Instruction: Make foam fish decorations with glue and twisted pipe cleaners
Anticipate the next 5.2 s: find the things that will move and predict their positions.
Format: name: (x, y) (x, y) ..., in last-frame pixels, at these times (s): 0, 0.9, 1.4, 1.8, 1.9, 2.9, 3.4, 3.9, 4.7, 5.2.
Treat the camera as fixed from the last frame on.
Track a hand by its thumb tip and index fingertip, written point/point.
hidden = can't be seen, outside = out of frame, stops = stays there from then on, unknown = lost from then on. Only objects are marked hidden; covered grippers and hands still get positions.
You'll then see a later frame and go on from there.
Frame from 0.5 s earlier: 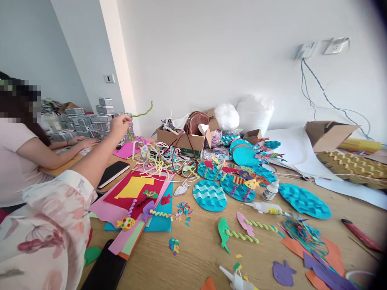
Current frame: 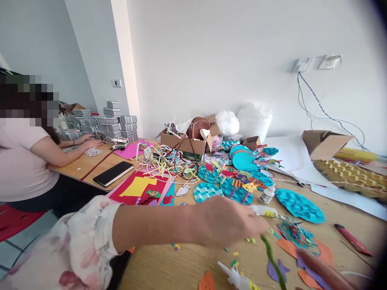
green pipe cleaner: (272, 259) (267, 210) (270, 220) (252, 253) (252, 256) (252, 279) (255, 263) (245, 278) (224, 269) (221, 281)
left hand: (239, 220)/(249, 227) (266, 190)/(267, 197) (262, 208)/(263, 212) (248, 228)/(252, 231) (243, 228)/(251, 231) (249, 221)/(245, 222) (256, 225)/(247, 221) (252, 233)/(241, 222) (234, 237)/(228, 221) (236, 248)/(232, 237)

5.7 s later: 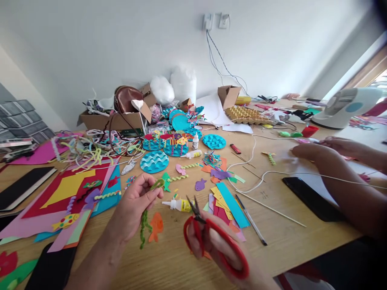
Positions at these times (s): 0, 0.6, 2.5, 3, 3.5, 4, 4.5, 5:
green pipe cleaner: (145, 213) (168, 197) hidden (128, 147) (166, 196) (168, 193) (176, 198) (175, 203)
red-handled scissors: hidden (182, 215) hidden (269, 218) (277, 226) stops
wooden skewer: (270, 209) (270, 209) (270, 209) (270, 209) (273, 207) (296, 233) (249, 222) (198, 223)
left hand: (162, 187)/(154, 188) (175, 197)/(169, 199) (103, 146)/(101, 147) (136, 135)/(136, 123) (182, 179)/(179, 178) (163, 169)/(158, 167) (170, 181)/(165, 181) (167, 186)/(169, 191)
right hand: (209, 233)/(198, 246) (188, 197)/(177, 217) unknown

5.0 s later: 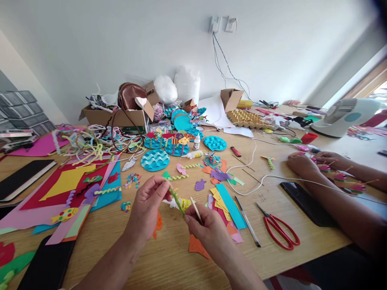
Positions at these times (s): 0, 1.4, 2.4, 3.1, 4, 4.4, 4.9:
green pipe cleaner: (177, 201) (170, 215) (165, 235) (194, 171) (174, 186) (174, 193) (172, 194)
wooden skewer: (201, 221) (208, 206) (206, 199) (208, 206) (234, 192) (191, 189) (227, 220)
left hand: (170, 183)/(172, 188) (170, 189)/(172, 186) (171, 194)/(173, 196) (180, 196)/(185, 195) (174, 182)/(172, 184) (168, 187)/(175, 186) (166, 188)/(168, 192)
right hand: (185, 218)/(188, 225) (195, 203)/(189, 209) (181, 194)/(181, 202) (184, 187)/(188, 197) (182, 185)/(176, 188) (179, 202)/(177, 212) (182, 198)/(187, 206)

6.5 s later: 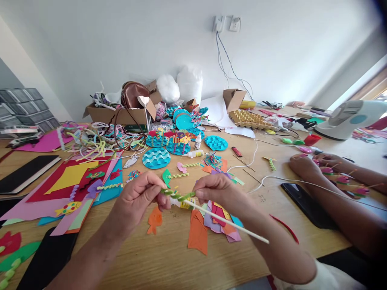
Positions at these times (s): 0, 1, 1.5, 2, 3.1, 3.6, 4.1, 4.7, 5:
green pipe cleaner: (178, 196) (179, 186) (178, 183) (177, 182) (190, 197) (198, 217) (205, 224) (190, 200) (190, 205)
wooden skewer: (215, 215) (209, 199) (198, 188) (211, 199) (205, 193) (207, 207) (215, 215) (209, 207) (207, 211)
left hand: (162, 185)/(163, 190) (167, 176)/(164, 182) (164, 180)/(165, 184) (164, 173)/(161, 177) (172, 208)/(185, 208) (182, 238)/(194, 238) unknown
right hand: (192, 192)/(195, 202) (193, 194)/(196, 205) (197, 190)/(191, 196) (195, 188)/(196, 194) (202, 190)/(203, 200) (204, 205)/(208, 217) (214, 210)/(216, 225) (210, 211)/(204, 207) (212, 213)/(209, 223)

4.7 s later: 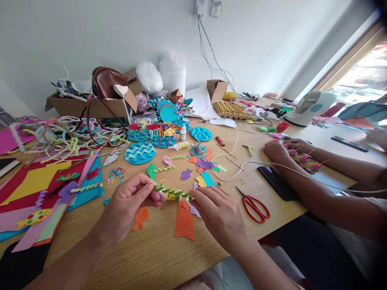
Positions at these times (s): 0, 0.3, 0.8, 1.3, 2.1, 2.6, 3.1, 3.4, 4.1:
green pipe cleaner: (172, 192) (173, 197) (171, 199) (173, 217) (159, 206) (162, 206) (157, 208) (157, 207) (159, 210)
wooden skewer: (190, 197) (188, 201) (187, 202) (209, 198) (230, 194) (232, 200) (234, 209) stops
left hand: (157, 183)/(155, 191) (158, 190)/(158, 197) (154, 191)/(157, 192) unknown
right hand: (193, 200)/(187, 197) (194, 201)/(193, 211) (190, 204)/(188, 211) (181, 217)/(181, 224) (237, 201)/(235, 206) (220, 201)/(217, 200) (169, 206)/(173, 209) (171, 207)/(172, 210) (160, 213)/(157, 215)

